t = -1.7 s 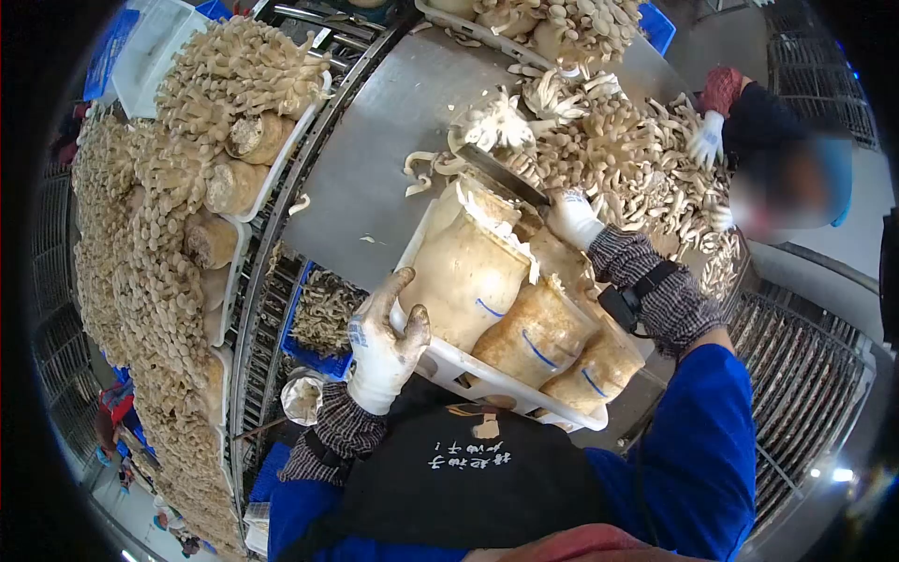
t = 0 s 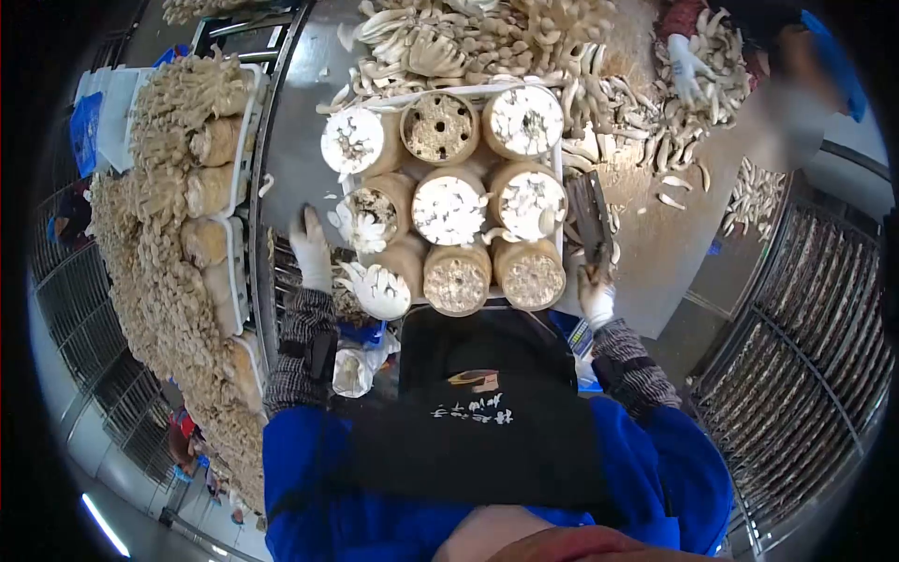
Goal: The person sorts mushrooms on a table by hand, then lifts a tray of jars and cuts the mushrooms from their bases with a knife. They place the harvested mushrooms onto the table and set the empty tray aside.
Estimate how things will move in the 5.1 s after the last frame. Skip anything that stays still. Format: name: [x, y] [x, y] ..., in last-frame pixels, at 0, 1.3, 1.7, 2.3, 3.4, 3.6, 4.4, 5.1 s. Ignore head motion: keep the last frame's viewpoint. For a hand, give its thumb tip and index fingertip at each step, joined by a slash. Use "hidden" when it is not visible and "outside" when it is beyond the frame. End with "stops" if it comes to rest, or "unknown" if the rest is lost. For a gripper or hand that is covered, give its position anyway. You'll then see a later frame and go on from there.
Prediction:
white tray of mushroom jars: [449, 204] [450, 215] [448, 207] [360, 316] [314, 280] [288, 264] hidden hidden
white tray of mushroom jars: [208, 133] [208, 133] [208, 133] [208, 133] [208, 133] [208, 133] [218, 107] [221, 127]
cleaver with wooden handle: [591, 222] hidden hidden hidden hidden hidden [577, 201] [577, 201]
left hand: [322, 216]/[322, 219] [394, 112]/[396, 101] [353, 220]/[362, 215] [328, 309]/[334, 302] [335, 323]/[339, 319] [351, 320]/[346, 318] [258, 160]/[240, 150] [261, 163]/[250, 165]
right hand: [583, 271]/[603, 244] [567, 172]/[561, 164] [581, 185]/[567, 180] [489, 273]/[482, 255] [345, 222]/[349, 222] [360, 268]/[357, 264] [450, 161]/[449, 146] [463, 160]/[465, 141]

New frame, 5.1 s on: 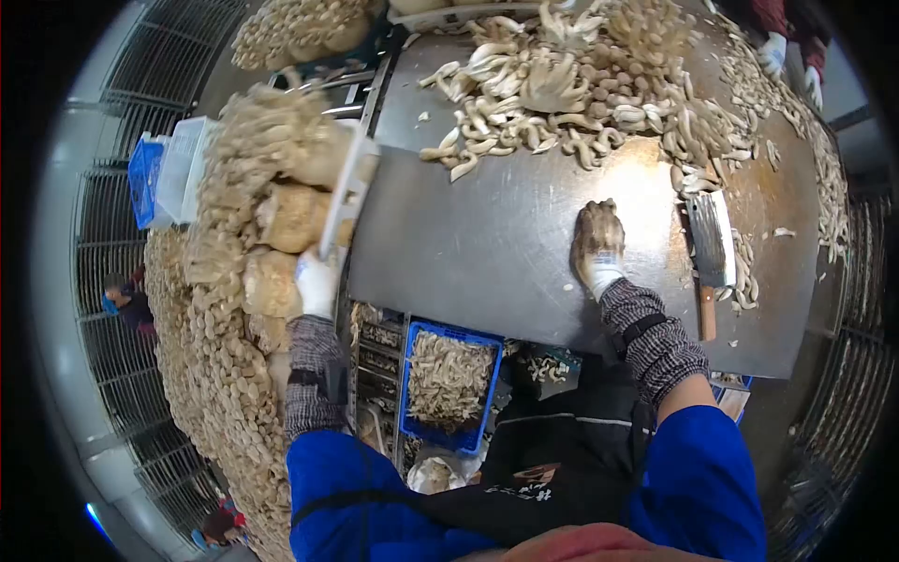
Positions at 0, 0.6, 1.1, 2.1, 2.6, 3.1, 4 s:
white tray of mushroom jars: [285, 204] [365, 255] [430, 264] [455, 368] [449, 390] [467, 310] [532, 268]
cleaver with wooden handle: [709, 256] [709, 256] [709, 256] [734, 293] [674, 270] [664, 229] [631, 224]
mushroom cluster: hidden hidden hidden hidden [494, 227] [494, 164] [480, 155]
mushroom cluster: hidden hidden hidden hidden [201, 236] [245, 95] [268, 58]
left hand: [337, 248]/[322, 251] [458, 350]/[448, 347] [508, 440]/[503, 417] [411, 493]/[416, 480] [459, 486]/[433, 506] [483, 426]/[412, 370] [499, 432]/[440, 376]
right hand: [586, 231]/[585, 208] [582, 232]/[588, 207] [659, 269]/[681, 257] [738, 365]/[744, 348] [732, 315]/[733, 298] [713, 253]/[716, 247] [672, 250]/[671, 251]

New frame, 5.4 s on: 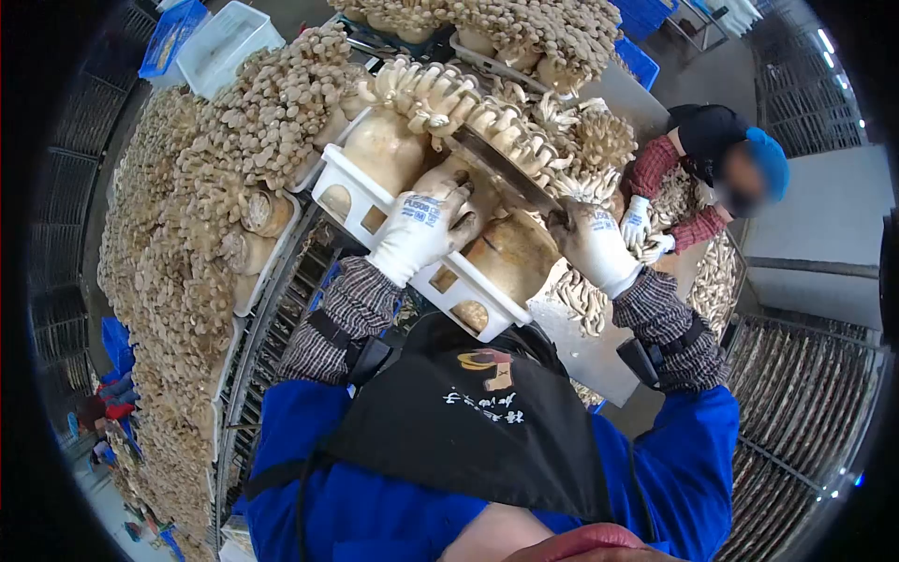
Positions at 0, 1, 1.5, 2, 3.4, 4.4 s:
white tray of mushroom jars: [442, 218] [425, 212] [450, 205] [442, 204] [429, 228] [517, 288]
cleaver with wooden handle: [508, 171] [491, 174] [495, 195] [490, 184] [512, 176] [515, 212]
mushroom cluster: [506, 140] [531, 141] [501, 173] [501, 173] [501, 173] hidden
mushroom cluster: [421, 96] [420, 93] [433, 103] [429, 97] [410, 116] [518, 177]
left hand: [467, 221]/[459, 196] [468, 220]/[460, 202] [456, 220]/[457, 208] [459, 218]/[456, 206] [345, 169]/[314, 149] [456, 256]/[444, 221]
right hand: [556, 223]/[557, 212] [511, 209]/[521, 209] [528, 221]/[531, 220] [520, 216]/[524, 217] [527, 196]/[539, 200] [570, 245]/[571, 237]

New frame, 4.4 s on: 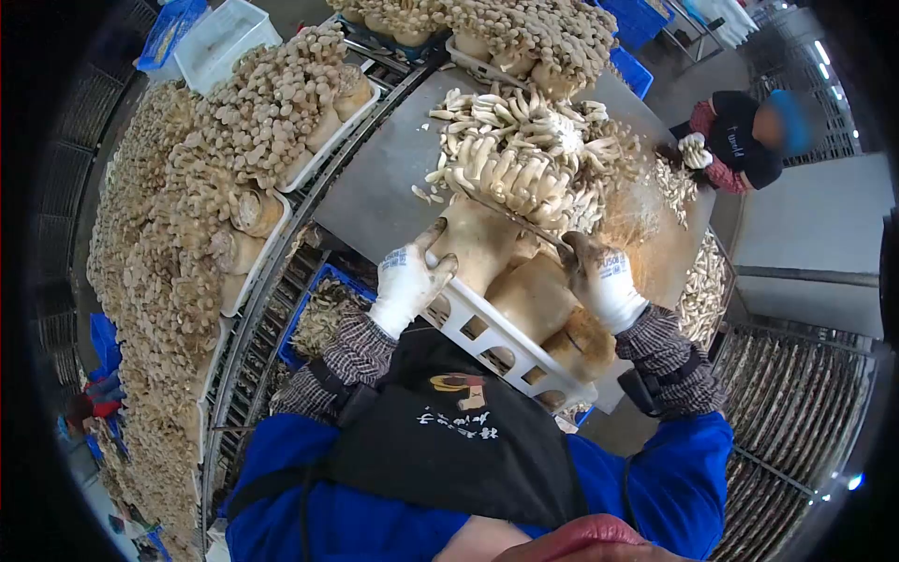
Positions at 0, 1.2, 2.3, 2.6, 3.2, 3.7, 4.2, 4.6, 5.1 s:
white tray of mushroom jars: [513, 295] [512, 281] [506, 282] [509, 280] [507, 276] [508, 273] [481, 298] [487, 295] [498, 290]
cleaver with wooden handle: [513, 218] [511, 201] [499, 215] [494, 212] [491, 214] [484, 196] [458, 193] [572, 224] [574, 302]
mushroom cluster: [517, 183] [519, 118] [519, 118] [519, 118] [519, 118] [519, 118] hidden hidden hidden
left hand: [452, 262]/[440, 225] [453, 256]/[446, 222] [451, 259]/[439, 228] [449, 260]/[439, 228] [453, 251]/[441, 222] [447, 254]/[443, 220] [406, 335]/[393, 314] [383, 294]/[407, 296] [483, 234]/[508, 220]
right hand: [568, 253]/[569, 245] [549, 233]/[551, 228] [519, 229]/[520, 226] [523, 230]/[520, 220] [523, 233]/[519, 222] [511, 219]/[518, 219] [505, 199]/[499, 191] [584, 266]/[592, 252] [554, 333]/[563, 323]

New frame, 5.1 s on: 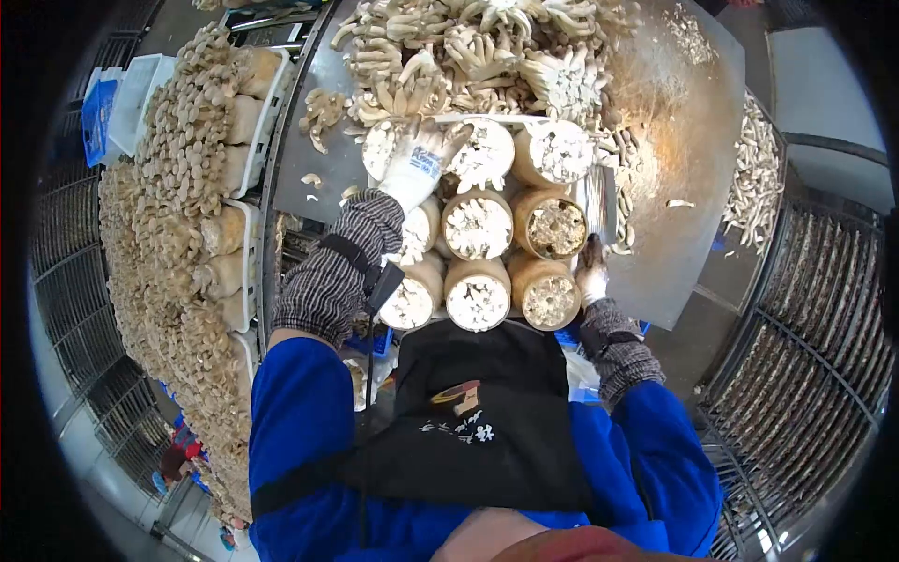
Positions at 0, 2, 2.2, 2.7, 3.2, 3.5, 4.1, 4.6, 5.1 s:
white tray of mushroom jars: [478, 225] [316, 299] hidden hidden hidden hidden hidden hidden hidden
cleaver with wooden handle: [598, 208] hidden hidden [570, 191] [570, 179] [435, 202] [435, 181] stops
handful of small mushroom pieces: hidden hidden hidden hidden hidden hidden hidden [486, 101] [506, 114]
left hand: [435, 159]/[461, 129] [331, 332]/[328, 333] [345, 315]/[351, 319] [357, 317]/[358, 312] [347, 283]/[337, 274] [348, 171]/[320, 152] [399, 133]/[403, 120] [452, 121]/[448, 111] [488, 111]/[477, 96]
right hand: [583, 251]/[592, 236] [346, 249]/[344, 246] [381, 299]/[387, 298] [545, 232]/[569, 233] [546, 218]/[564, 216] [461, 245]/[471, 236] [462, 141]/[470, 117] [489, 122]/[489, 101] [510, 132]/[524, 102]

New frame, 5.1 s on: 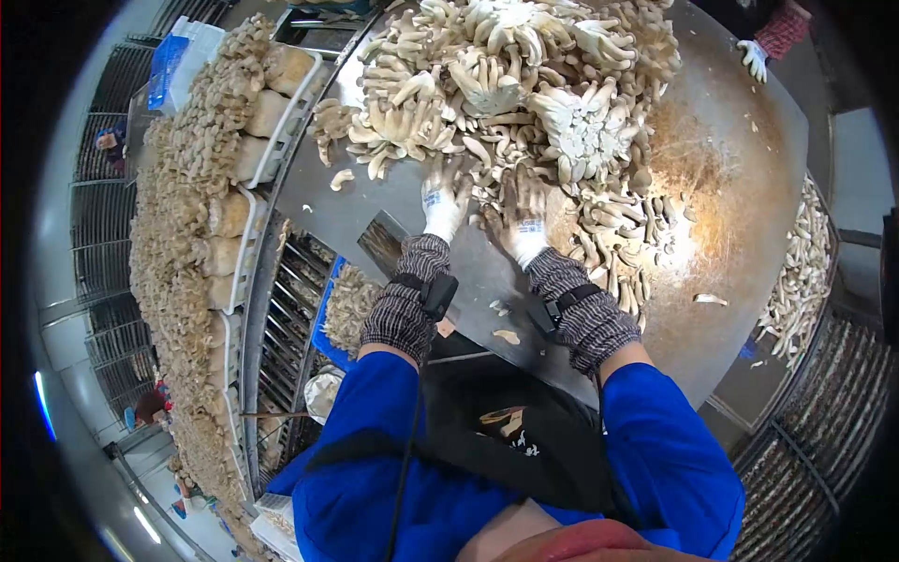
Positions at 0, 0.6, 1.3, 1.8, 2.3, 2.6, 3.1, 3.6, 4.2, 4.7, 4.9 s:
handful of small mushroom pieces: [486, 185] [495, 213] [496, 234] [429, 285] hidden hidden hidden hidden hidden hidden hidden
bunch of loose mushrooms: [618, 267] [618, 267] [618, 267] [618, 267] [618, 267] [618, 267] [609, 287] [595, 280] [572, 287] [584, 297] [602, 310]
left hand: [466, 179]/[454, 158] [486, 208]/[478, 179] [498, 234]/[487, 212] [419, 272]/[427, 265] [292, 360]/[293, 359] [426, 276]/[402, 253] [609, 290]/[620, 258] [612, 219]/[604, 197] [569, 237]/[558, 229] [564, 275]/[563, 259] [605, 337]/[614, 308]
right hand: [486, 212]/[508, 173] [501, 215]/[518, 182] [503, 233]/[502, 219] [418, 275]/[424, 272] [339, 318]/[337, 307] [526, 303]/[526, 284] [630, 293]/[650, 275] [619, 272]/[632, 251] [581, 176]/[596, 166] [628, 299]/[621, 284] [613, 327]/[615, 314]

